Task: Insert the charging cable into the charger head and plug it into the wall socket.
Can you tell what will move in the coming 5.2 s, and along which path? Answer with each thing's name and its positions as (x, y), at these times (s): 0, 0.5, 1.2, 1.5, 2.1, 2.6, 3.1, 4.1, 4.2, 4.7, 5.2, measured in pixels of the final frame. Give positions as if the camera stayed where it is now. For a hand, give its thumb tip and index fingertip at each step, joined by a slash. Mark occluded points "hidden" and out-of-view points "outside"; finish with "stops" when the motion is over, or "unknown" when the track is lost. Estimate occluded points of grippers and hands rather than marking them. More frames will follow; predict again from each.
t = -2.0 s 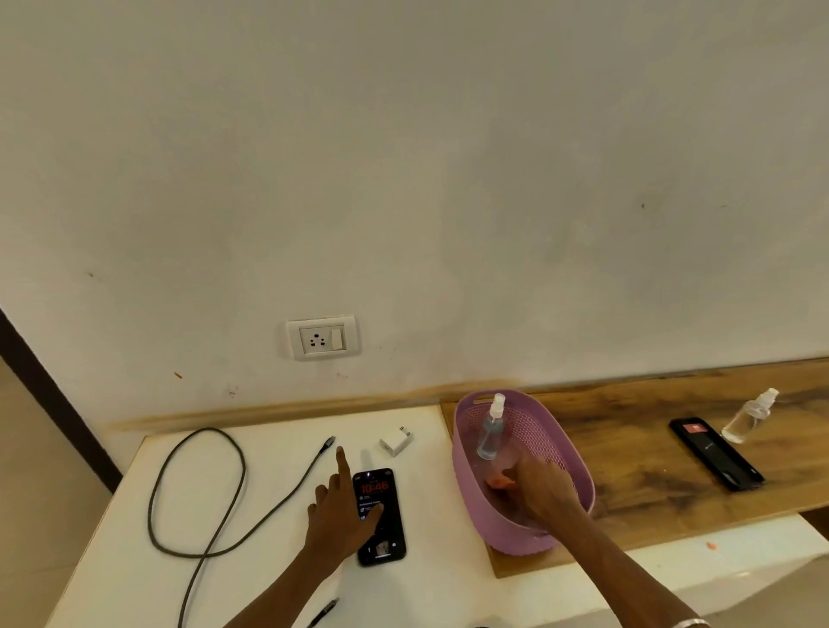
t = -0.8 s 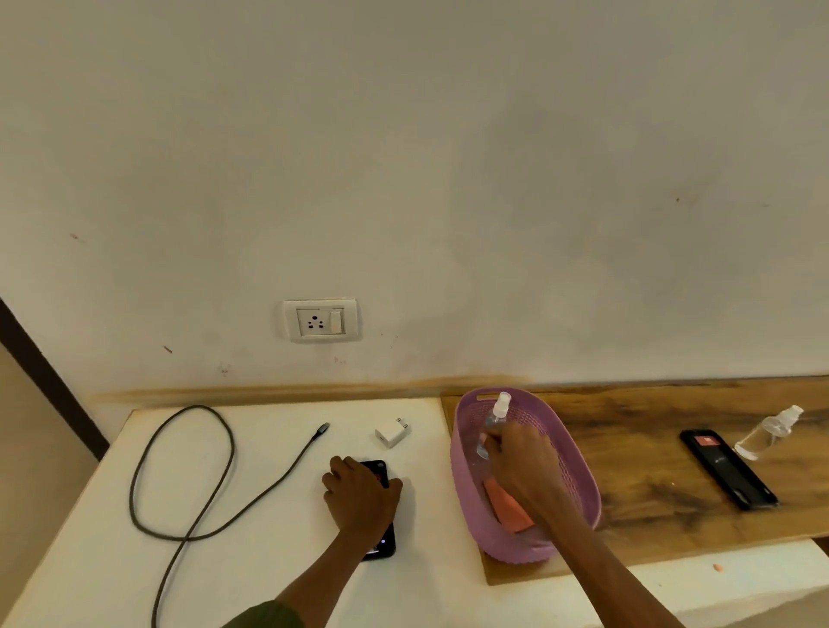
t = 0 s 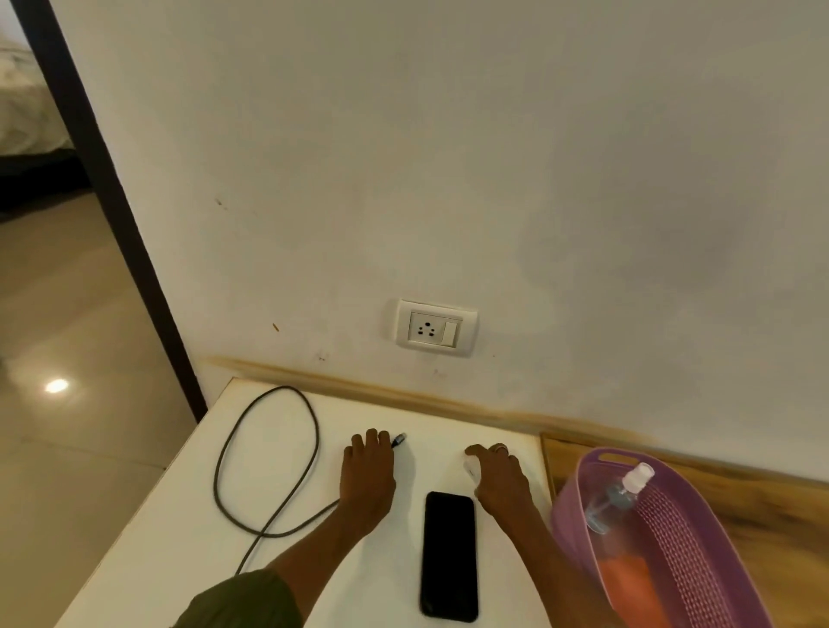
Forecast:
white charger head: (473, 465) (476, 431) (489, 367) (503, 375) (507, 380) (493, 384) (476, 389) (425, 353) (423, 352) (422, 348) (424, 340)
black charging cable: (262, 533) (262, 527) (149, 512) (164, 522) (159, 550) (249, 613) outside (355, 553) (358, 549) (333, 538) (327, 530)
left hand: (378, 463)/(382, 445) (396, 418)/(405, 416) (421, 369)/(434, 362) (445, 379)/(455, 368) (454, 382)/(463, 377) (441, 385)/(449, 384) (455, 381)/(443, 392) (418, 363)/(417, 372) (418, 362)/(415, 370) (419, 356)/(415, 365) (423, 345)/(416, 357)
right hand: (487, 483)/(470, 453) (479, 455)/(475, 420) (489, 402)/(488, 352) (504, 414)/(500, 358) (507, 415)/(505, 361) (498, 414)/(491, 363) (484, 414)/(468, 369) (486, 529)/(489, 494) (488, 528)/(487, 497) (488, 531)/(486, 502) (487, 529)/(479, 498)

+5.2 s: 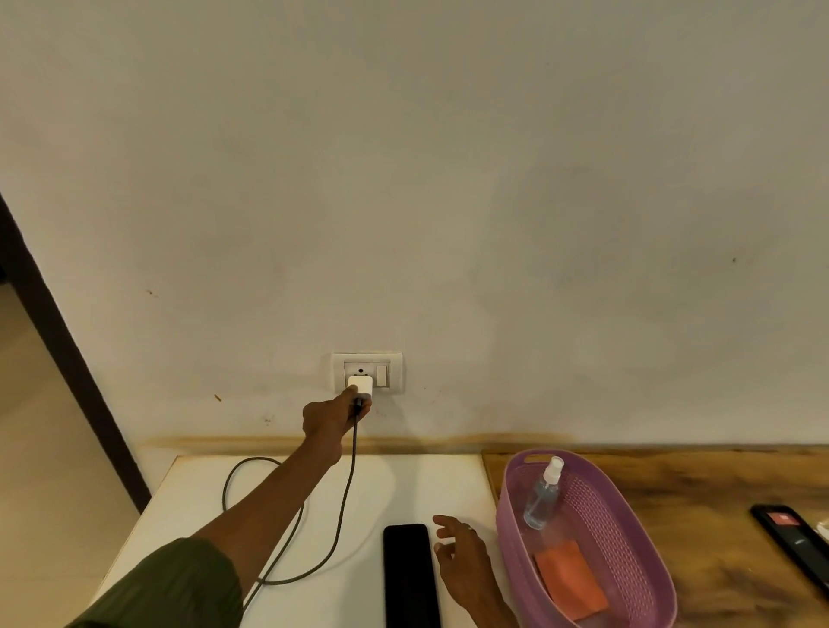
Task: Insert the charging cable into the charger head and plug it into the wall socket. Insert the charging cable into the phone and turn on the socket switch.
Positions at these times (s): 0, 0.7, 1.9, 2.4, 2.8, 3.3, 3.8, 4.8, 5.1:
black smartphone: (411, 576) (411, 576) (405, 577) (408, 582) (413, 544) (406, 501) (396, 487) (393, 500) (399, 495)
black charging cable: (285, 581) (262, 583) (246, 589) (244, 593) (248, 608) outside outside outside outside
left hand: (358, 391)/(354, 403) (359, 396)/(351, 405) outside (333, 602)/(343, 613) (342, 588)/(357, 592) (350, 582)/(366, 599) (348, 559)/(370, 593) (360, 553)/(378, 575) (360, 550)/(376, 575)
right hand: (442, 550)/(431, 523) (440, 561)/(435, 532) (378, 613)/(442, 559) (377, 617)/(429, 569) (386, 567)/(397, 542) (438, 474)/(391, 482) (445, 471)/(385, 469) (409, 502)/(377, 484) (421, 487)/(382, 481)

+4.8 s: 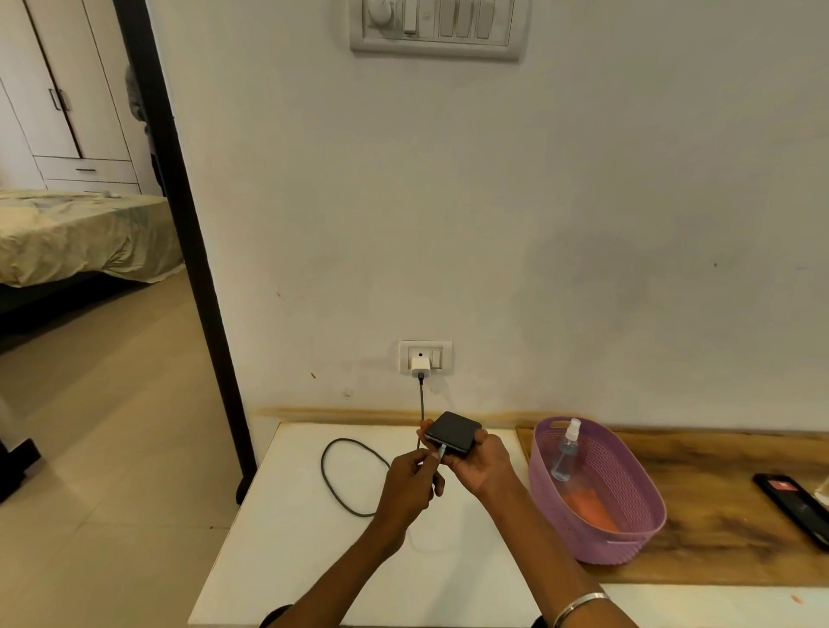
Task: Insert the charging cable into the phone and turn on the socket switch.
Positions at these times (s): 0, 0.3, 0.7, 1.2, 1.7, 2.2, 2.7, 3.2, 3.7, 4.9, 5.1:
black smartphone: (453, 431) (459, 427) (460, 421) (460, 423) (464, 465) (462, 488) (459, 493) stops
black charging cable: (363, 514) (362, 518) (358, 523) (385, 503) (415, 464) (414, 457) (395, 459) stops
left hand: (437, 450)/(449, 466) (436, 452)/(447, 470) (441, 453)/(452, 470) (450, 457)/(460, 470) (458, 517)/(464, 538) (410, 551)/(429, 553) (406, 545)/(423, 545) (396, 543)/(413, 541) (400, 539)/(416, 529) (402, 469)/(399, 435) (401, 473)/(399, 438)
right hand: (465, 431)/(442, 420) (473, 420)/(446, 416) (478, 417)/(447, 414) (478, 420)/(445, 420) (478, 464)/(452, 470) (472, 485)/(469, 502) (467, 490)/(472, 502) (464, 493)/(476, 508) (466, 488)/(476, 493) (454, 406)/(441, 367) (459, 405)/(445, 368)

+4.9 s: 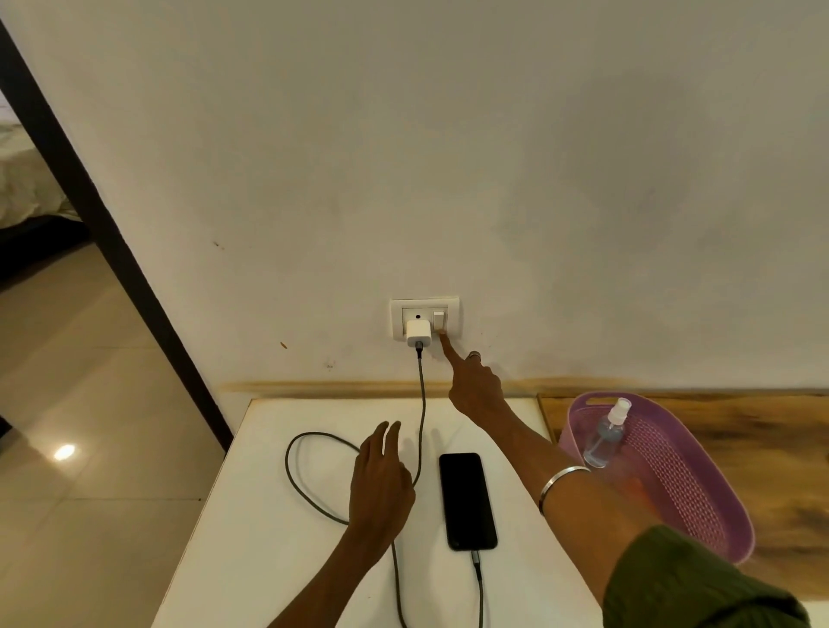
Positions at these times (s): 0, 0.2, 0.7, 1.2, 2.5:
left hand: (398, 466)/(393, 423) (396, 472)/(392, 426) (400, 500)/(402, 454) (394, 541)/(397, 495) (380, 526)/(380, 503)
right hand: (462, 381)/(445, 332) (469, 381)/(451, 334) (488, 454)/(491, 407) (465, 530)/(493, 509) (456, 537)/(486, 503)

